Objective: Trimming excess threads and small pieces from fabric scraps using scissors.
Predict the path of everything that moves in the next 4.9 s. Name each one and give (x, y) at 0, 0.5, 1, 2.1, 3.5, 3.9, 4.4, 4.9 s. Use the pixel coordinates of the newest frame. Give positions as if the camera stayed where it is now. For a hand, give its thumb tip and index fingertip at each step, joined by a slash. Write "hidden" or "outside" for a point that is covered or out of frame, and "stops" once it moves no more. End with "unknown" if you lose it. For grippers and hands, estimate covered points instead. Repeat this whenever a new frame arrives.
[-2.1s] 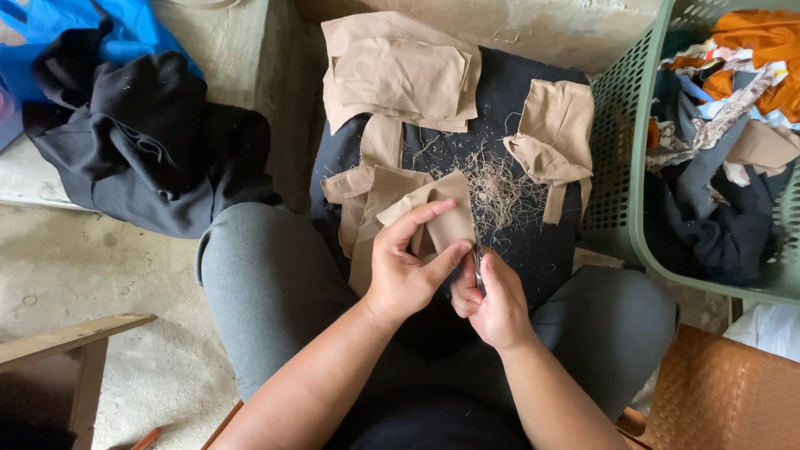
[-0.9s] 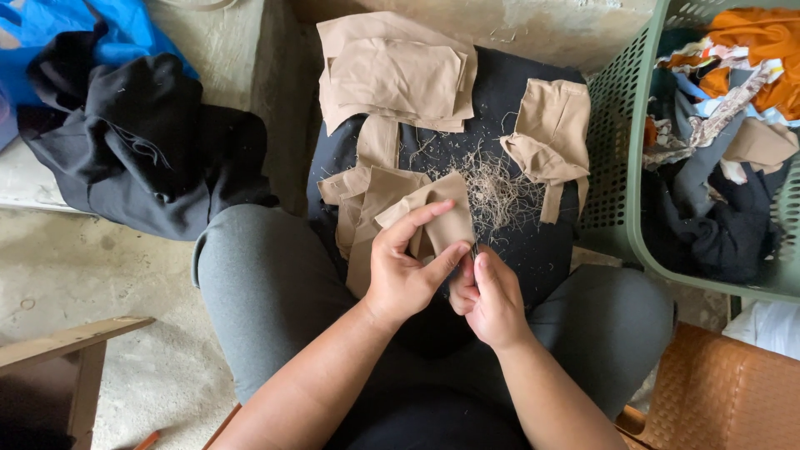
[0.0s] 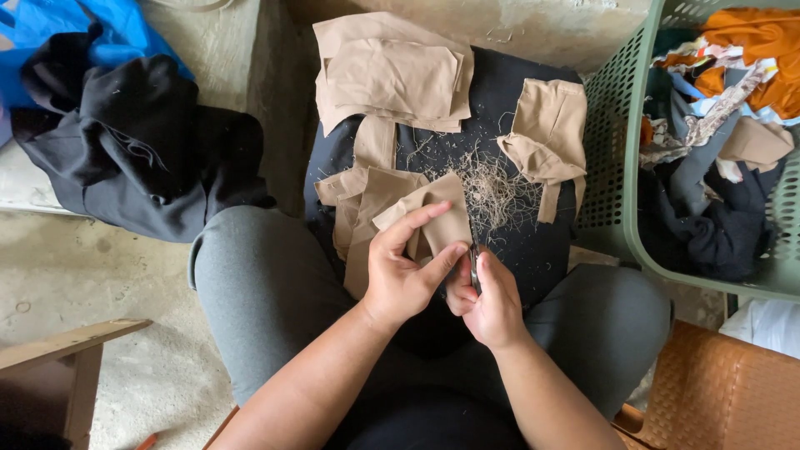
beige fabric piece: (436, 215) (442, 222) (443, 222) (443, 225) (445, 229) (446, 229) (444, 228) (429, 207)
left hand: (465, 247)/(447, 203) (466, 254)/(451, 213) (468, 253)/(453, 212) (463, 252)/(451, 216) (467, 257)/(457, 219) (466, 259)/(455, 221) (464, 255)/(452, 218) (444, 231)/(431, 182)

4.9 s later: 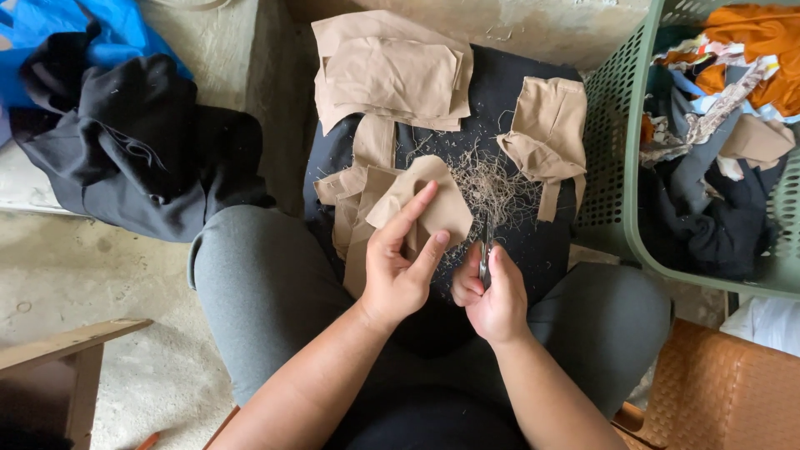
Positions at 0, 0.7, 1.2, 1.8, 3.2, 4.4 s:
beige fabric piece: (428, 206) (452, 230) (488, 255) (474, 265) (451, 235) (443, 222)
metal thread snips: (485, 254) (516, 230) (545, 223) (505, 237) (537, 225) (520, 236)
left hand: (442, 230)/(430, 182) (466, 257)/(469, 211) (491, 293)/(506, 263) (467, 256)/(478, 242) (470, 252)/(463, 208) (461, 255)/(430, 172)
right hand: (498, 248)/(470, 266) (500, 242)/(487, 238) (511, 240)/(518, 223) (476, 261)/(492, 264) (507, 238)/(503, 240) (518, 241)/(512, 227)

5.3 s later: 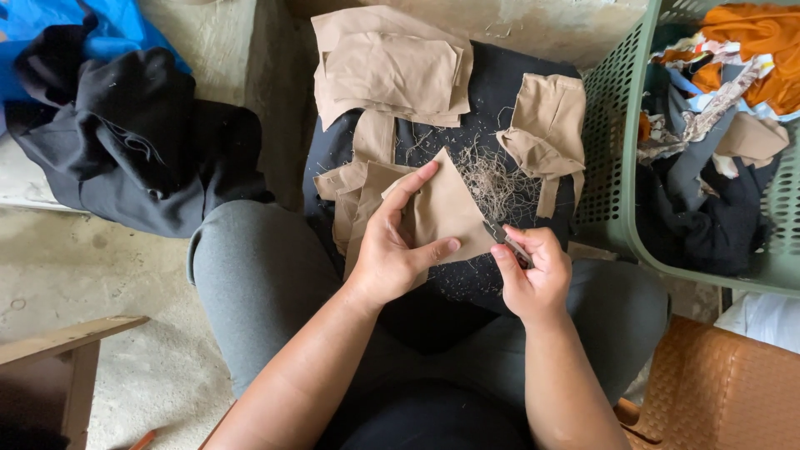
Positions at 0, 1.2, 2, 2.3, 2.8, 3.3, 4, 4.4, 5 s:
beige fabric piece: (444, 215) (446, 218) (446, 218) (447, 218) (447, 216) (447, 217) (451, 218) (458, 226) (457, 242)
metal thread snips: (509, 244) (510, 244) (509, 244) (510, 245) (508, 245) (508, 246) (514, 246) (524, 237) (510, 243)
left hand: (460, 249)/(431, 165) (468, 255)/(439, 170) (467, 255)/(437, 168) (468, 256)/(438, 169) (469, 255)/(438, 167) (469, 258)/(438, 168) (473, 258)/(441, 168) (478, 262)/(460, 188) (458, 234)/(458, 197)
right hand: (498, 240)/(509, 230) (501, 240)/(509, 230) (501, 241)/(509, 231) (502, 241)/(510, 232) (500, 244)/(509, 231) (502, 241)/(510, 232) (510, 241)/(514, 235) (501, 241)/(503, 224) (487, 250)/(488, 252)

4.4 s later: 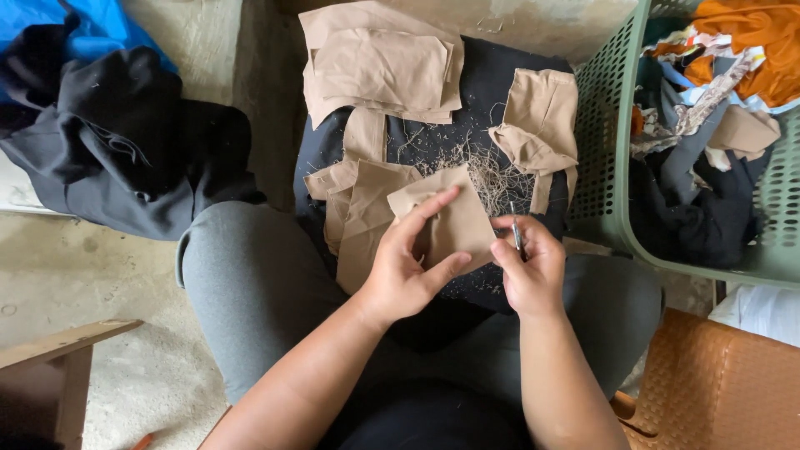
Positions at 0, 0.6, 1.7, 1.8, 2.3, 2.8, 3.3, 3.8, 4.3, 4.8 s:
beige fabric piece: (450, 225) (449, 241) (452, 242) (449, 237) (438, 232) (437, 230) (437, 231) (437, 230) (436, 230) (449, 240)
metal thread snips: (516, 235) (503, 241) (513, 224) (505, 236) (482, 241) (481, 241) (481, 242) (481, 242) (481, 241) (490, 238)
left hand: (470, 261)/(450, 187) (449, 233)/(449, 196) (466, 247)/(448, 196) (462, 244)/(438, 192) (454, 237)/(425, 185) (451, 233)/(422, 186) (451, 233)/(421, 186) (450, 234)/(422, 185) (449, 233)/(421, 184) (464, 248)/(439, 197)
right hand: (493, 239)/(495, 221) (479, 248)/(481, 251) (515, 232)/(497, 224) (515, 234)/(489, 228) (490, 246)/(457, 238) (485, 241)/(450, 245) (484, 240)/(452, 250) (483, 239)/(451, 249) (481, 241)/(461, 263) (491, 229)/(463, 254)

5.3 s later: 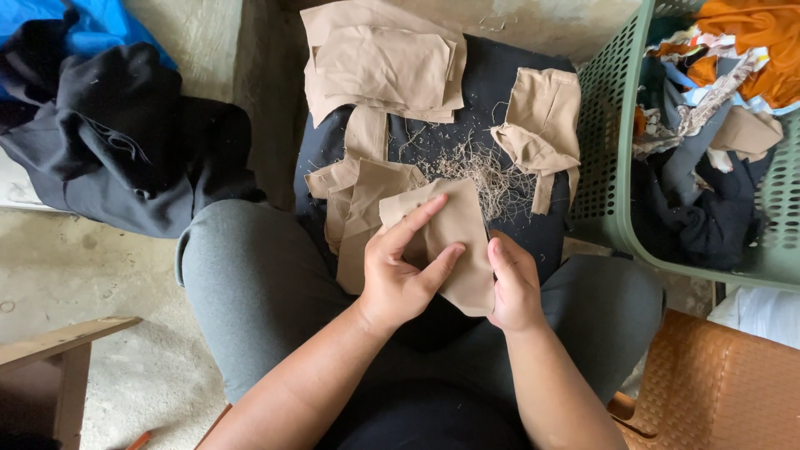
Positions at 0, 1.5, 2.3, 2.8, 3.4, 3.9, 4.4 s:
beige fabric piece: (450, 240) (454, 243) (457, 244) (458, 245) (479, 260) (458, 253) (455, 256)
metal thread snips: (490, 238) (494, 238) (494, 238) (501, 255) (548, 230) (531, 231) (518, 223)
left hand: (462, 249)/(439, 196) (468, 253)/(450, 204) (470, 255)/(452, 206) (472, 256)/(453, 207) (473, 260)/(436, 209) (448, 228)/(450, 224) (454, 224)/(453, 220)
right hand: (491, 234)/(465, 256) (495, 233)/(482, 265) (503, 241)/(485, 264) (506, 228)/(490, 256) (495, 244)/(529, 243) (475, 247)/(517, 239) (497, 224)/(495, 243)

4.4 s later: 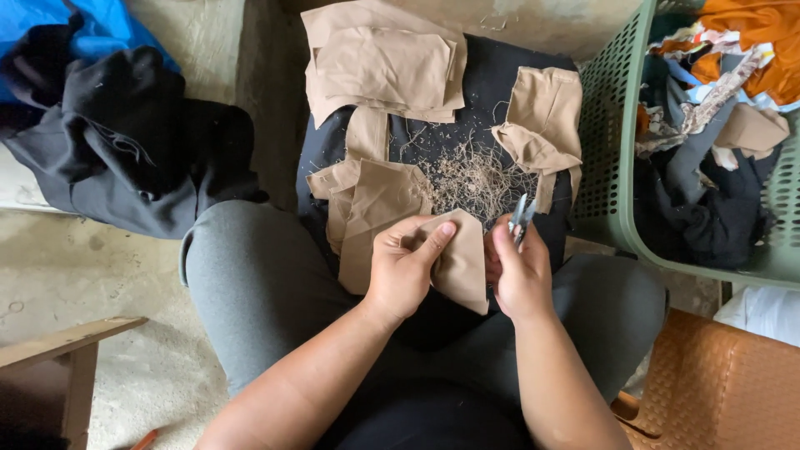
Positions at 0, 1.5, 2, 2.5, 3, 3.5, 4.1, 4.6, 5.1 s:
beige fabric piece: (456, 256) (448, 265) (448, 273) (449, 272) (461, 245) (463, 251) (459, 249) (456, 258) (446, 239)
metal thread snips: (520, 222) (477, 238) (491, 229) (510, 230) (516, 228) (524, 227) (526, 227) (502, 237) (511, 220)
left hand: (455, 224)/(454, 221) (441, 222)/(442, 222) (459, 231)/(455, 228) (465, 267)/(455, 227) (434, 250)/(444, 243) (452, 252)/(449, 250) (449, 245)/(445, 247) (449, 258)/(444, 253) (453, 234)/(453, 239)
right hand: (499, 224)/(496, 243) (484, 244)/(471, 259) (499, 237)/(479, 248) (480, 236)/(485, 236) (489, 240)/(493, 227) (485, 232)/(501, 212) (497, 223)/(516, 201) (458, 247)/(473, 255) (499, 226)/(482, 227)

